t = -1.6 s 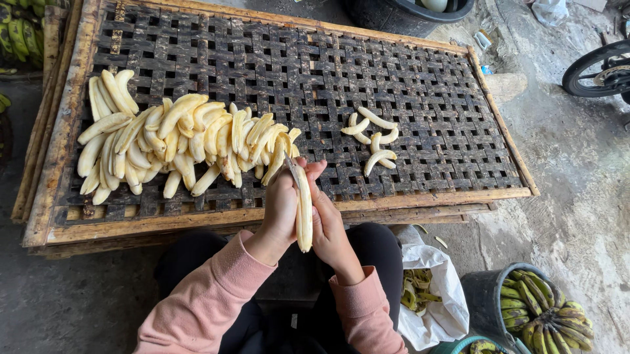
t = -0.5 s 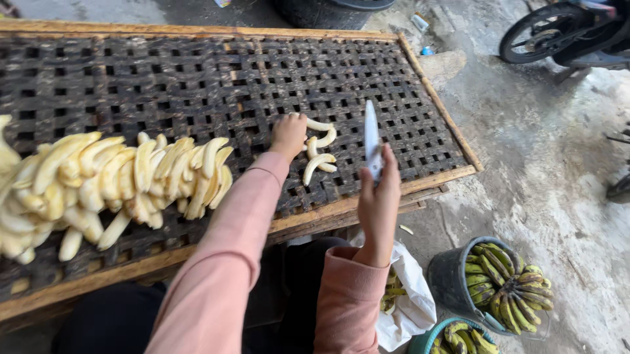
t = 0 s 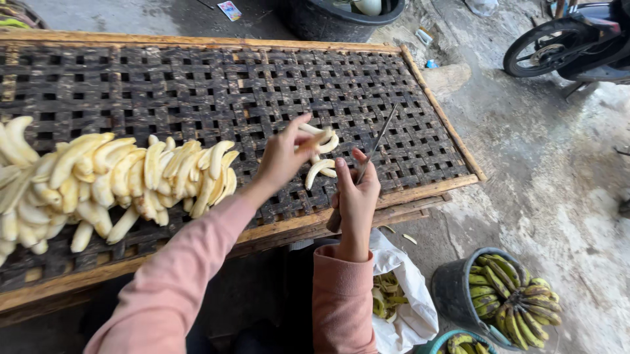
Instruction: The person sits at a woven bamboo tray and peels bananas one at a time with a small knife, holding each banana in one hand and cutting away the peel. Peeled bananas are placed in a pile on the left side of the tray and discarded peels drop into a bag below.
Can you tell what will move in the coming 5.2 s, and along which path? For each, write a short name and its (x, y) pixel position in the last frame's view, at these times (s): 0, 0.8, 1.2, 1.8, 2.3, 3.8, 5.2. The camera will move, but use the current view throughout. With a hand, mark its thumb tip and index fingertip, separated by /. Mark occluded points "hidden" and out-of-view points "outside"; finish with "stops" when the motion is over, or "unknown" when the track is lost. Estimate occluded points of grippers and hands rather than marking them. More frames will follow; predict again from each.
knife with dark handle: (365, 165) (331, 160) (314, 163) (263, 181) (207, 202) (209, 153) (307, 150)
peeled banana: (314, 142) (262, 211) (260, 210) (213, 153) (202, 165) (217, 186) hidden
curved peeled banana: (290, 144) (290, 144) (290, 144) (290, 144) (290, 144) (290, 144) (285, 164)
left hand: (316, 145)/(310, 116) (261, 187)/(264, 178) (244, 205)/(248, 198) (196, 133)/(205, 121) (178, 129)/(193, 127) (211, 151)/(233, 145) (272, 160)/(273, 135)
right hand: (340, 161)/(350, 152) (312, 165)/(315, 163) (296, 171)/(300, 166) (284, 174)/(289, 149) (224, 222)/(217, 187) (233, 189)/(230, 156) (280, 161)/(279, 161)

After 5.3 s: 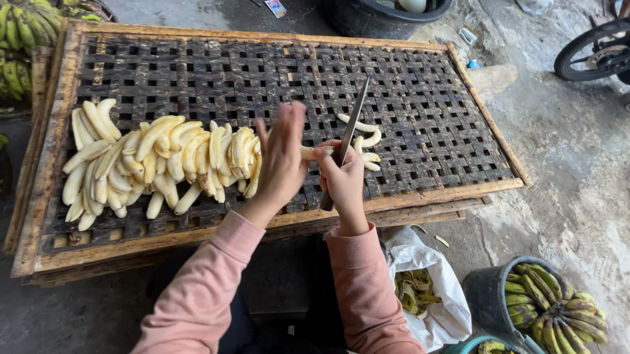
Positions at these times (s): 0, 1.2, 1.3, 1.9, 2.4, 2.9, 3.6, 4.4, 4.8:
knife with dark handle: (348, 141) (259, 177) (260, 176) (252, 150) (310, 131) (437, 154) (333, 157) (257, 180) (257, 164)
curved peeled banana: (309, 152) (237, 147) (243, 152) (266, 165) (259, 131) hidden hidden hidden hidden
slender peeled banana: (360, 125) (360, 125) (360, 125) (360, 125) (360, 125) (334, 126) (289, 128) (244, 147) (261, 158)
left hand: (299, 150)/(290, 117) (190, 124)/(217, 119) (198, 123)/(224, 122) (252, 138)/(262, 139) (276, 137)/(273, 119) (368, 123)/(379, 114) (272, 93)/(285, 88) (221, 117)/(237, 111) (241, 124)/(254, 123)
right hand: (318, 150)/(319, 149) (273, 195)/(265, 163) (274, 193)/(267, 163) (277, 180)/(270, 152) (313, 154)/(327, 121) (425, 171)/(459, 154) (339, 166)/(335, 141) (273, 201)/(263, 168) (277, 191)/(270, 159)

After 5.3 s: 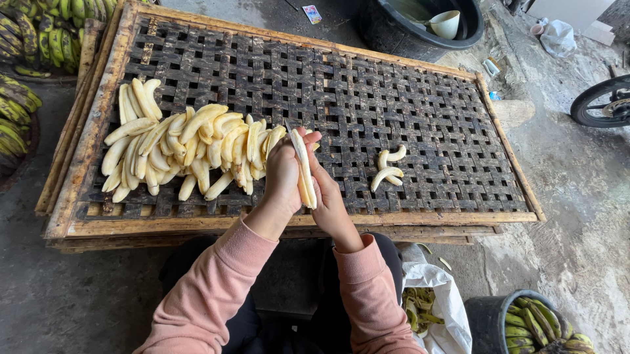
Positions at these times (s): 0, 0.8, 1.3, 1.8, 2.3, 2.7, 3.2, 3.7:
knife with dark handle: (350, 165) (442, 169) (461, 186) (372, 158) (294, 177) (285, 174) (289, 158) (290, 148)
short curved peeled banana: (383, 174) (383, 174) (385, 177) (339, 142) (288, 141) (272, 138) (297, 165) (300, 168)
left hand: (296, 144)/(305, 132) (352, 149)/(354, 133) (386, 177)/(374, 152) (331, 119)/(336, 111) (263, 112)/(281, 113) (237, 110)/(258, 109) (272, 123)/(289, 134) (291, 135)/(304, 134)
right hand: (307, 176)/(306, 148) (430, 179)/(468, 163) (449, 198)/(481, 186) (373, 178)/(387, 152) (304, 199)/(302, 165) (296, 198)/(293, 165) (304, 188)/(304, 155) (307, 185)/(307, 154)

